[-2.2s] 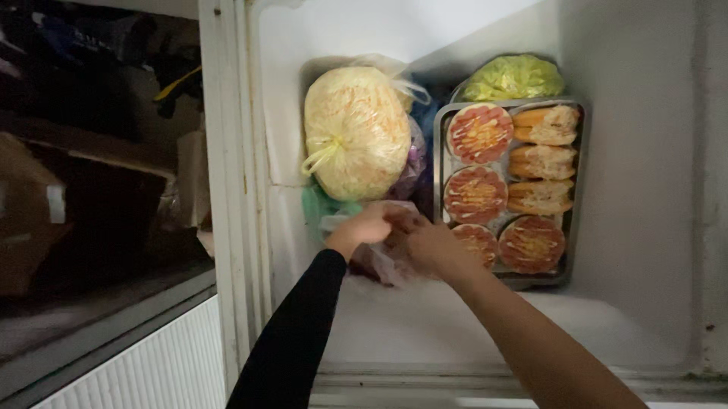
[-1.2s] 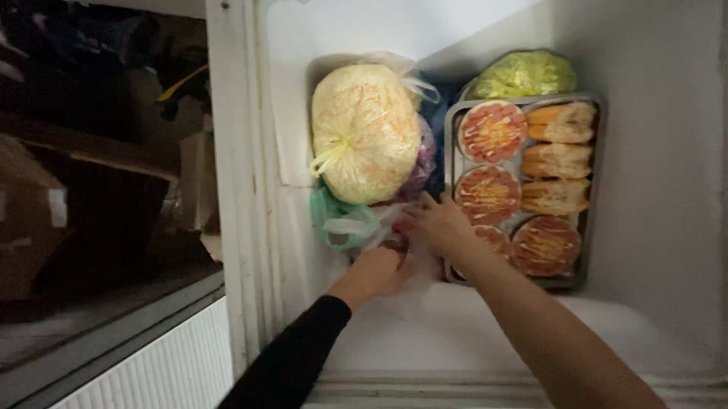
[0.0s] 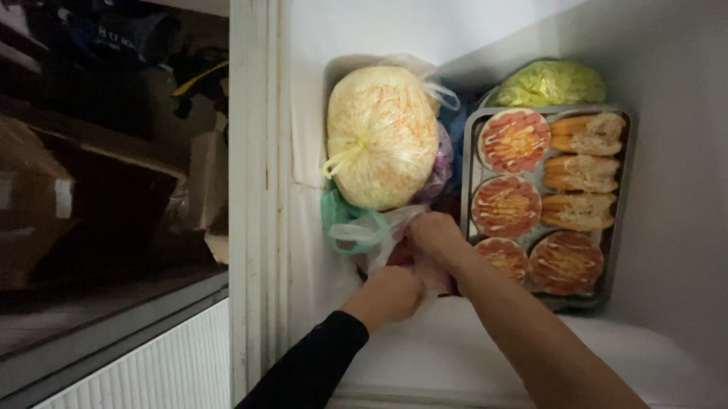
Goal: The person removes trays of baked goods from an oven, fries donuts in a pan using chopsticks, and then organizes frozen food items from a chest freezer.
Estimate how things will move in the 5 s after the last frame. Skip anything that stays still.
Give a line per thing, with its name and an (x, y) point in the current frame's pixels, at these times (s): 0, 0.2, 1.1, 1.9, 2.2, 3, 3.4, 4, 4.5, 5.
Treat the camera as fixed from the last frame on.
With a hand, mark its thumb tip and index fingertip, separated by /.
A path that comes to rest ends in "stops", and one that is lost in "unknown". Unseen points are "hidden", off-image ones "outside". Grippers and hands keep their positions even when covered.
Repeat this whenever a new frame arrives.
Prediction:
translucent white plastic bag: (404, 252) (402, 252) (410, 254) (423, 271) (415, 250) stops
small red sausage pack: (402, 261) (402, 271) hidden (413, 269) (564, 241) outside outside outside hidden hidden
left hand: (416, 297)/(408, 300) (417, 309)/(409, 311) (423, 276)/(413, 264) (396, 287)/(383, 249) (554, 247)/(518, 197) outside outside (465, 112)/(460, 95) (463, 106)/(470, 101) (440, 121)/(437, 125)
right hand: (414, 236)/(418, 235) (415, 229)/(419, 232) (467, 269)/(446, 263) (456, 250)/(439, 222) (667, 214)/(621, 179) outside outside (572, 139)/(567, 119) (525, 100)/(521, 75) (527, 108)/(520, 79)

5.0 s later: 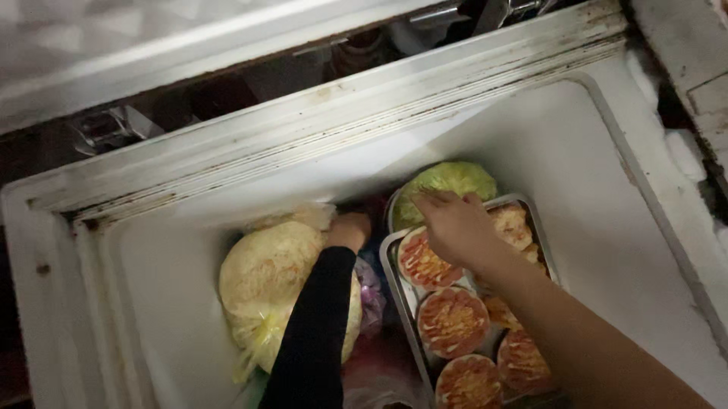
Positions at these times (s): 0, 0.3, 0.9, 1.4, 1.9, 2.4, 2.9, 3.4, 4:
opened red QMD sausage pack: (366, 214) (366, 211) hidden hidden (361, 224) (333, 248) (299, 273) outside outside
left hand: (362, 224)/(361, 227) (373, 226)/(367, 227) (381, 215)/(378, 214) (366, 217)/(365, 221) (340, 232)/(336, 236) (271, 242)/(274, 245) (235, 304)/(235, 310) outside outside
right hand: (436, 225)/(419, 195) (425, 221)/(421, 193) (421, 214)/(421, 194) (423, 223)/(421, 198) (425, 229)/(423, 199) (402, 242)/(399, 210) (341, 255)/(328, 274) (337, 383)/(321, 387) outside

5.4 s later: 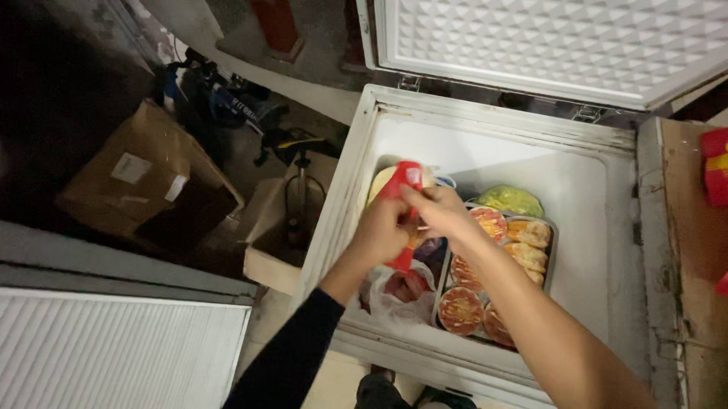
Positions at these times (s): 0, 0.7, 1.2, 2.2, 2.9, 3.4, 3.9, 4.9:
opened red QMD sausage pack: (403, 214) (407, 228) (405, 235) (364, 284) hidden hidden hidden hidden
single pink sausage: hidden hidden hidden (361, 222) (695, 129) outside outside outside
chest freezer lid: (546, 43) (546, 43) (546, 43) hidden outside outside (450, 161) (397, 178)
left hand: (418, 220)/(416, 216) (382, 225)/(380, 230) (405, 219)/(395, 218) (360, 224)/(355, 215) unknown
right hand: (407, 191)/(402, 207) (431, 205)/(433, 199) (421, 211)/(414, 201) (381, 255)/(368, 253) (724, 90)/(672, 99) outside outside outside

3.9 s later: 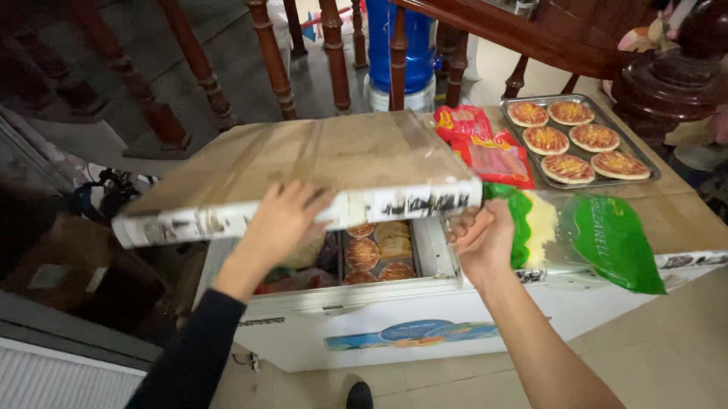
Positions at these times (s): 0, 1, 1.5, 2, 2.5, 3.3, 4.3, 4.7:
small red sausage pack: (462, 123) (462, 123) (462, 123) (462, 123) (431, 110) (543, 40) outside outside
single pink sausage: (464, 225) (530, 195) (536, 162) (522, 132) (499, 140) (634, 98) outside outside
large red QMD sausage pack: (495, 159) (495, 159) (492, 159) (477, 106) (466, 117) (589, 65) outside outside
chest freezer lid: (313, 170) (298, 208) (298, 208) (298, 208) (298, 208) (298, 208) hidden hidden
left hand: (328, 224)/(335, 189) (424, 192)/(416, 180) (478, 159)/(476, 156) (460, 102)/(460, 107) (455, 110)/(452, 116) (581, 54)/(579, 57) outside outside
right hand: (489, 200)/(477, 211) (513, 183)/(511, 184) (520, 160)/(521, 163) (509, 123)/(508, 137) (491, 127)/(485, 132) (635, 69)/(611, 78) outside outside

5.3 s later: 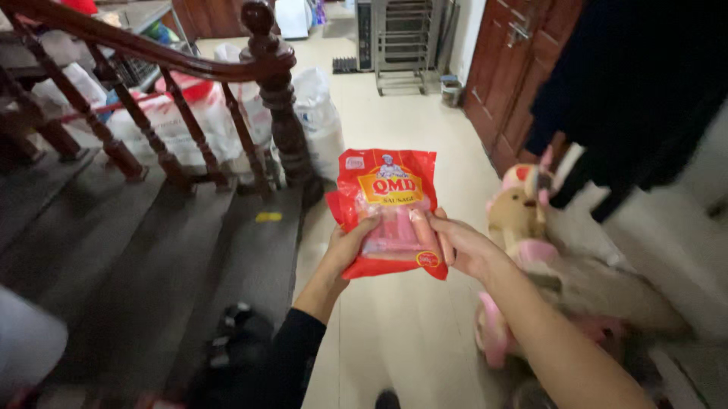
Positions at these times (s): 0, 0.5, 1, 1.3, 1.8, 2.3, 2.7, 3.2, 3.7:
small red sausage pack: (334, 206) (383, 79) (356, 22) outside outside outside outside outside outside
single pink sausage: (444, 236) (447, 102) (404, 31) (391, 9) outside outside outside outside outside
large red QMD sausage pack: (391, 214) (415, 85) (379, 23) (370, 1) outside outside outside outside outside
left hand: (375, 218)/(377, 209) (407, 78)/(408, 81) (375, 21)/(374, 25) outside/(364, 2) outside outside outside outside outside
right hand: (431, 216)/(414, 220) (439, 91)/(428, 93) (396, 23)/(390, 27) (384, 1)/(381, 3) outside outside outside outside outside

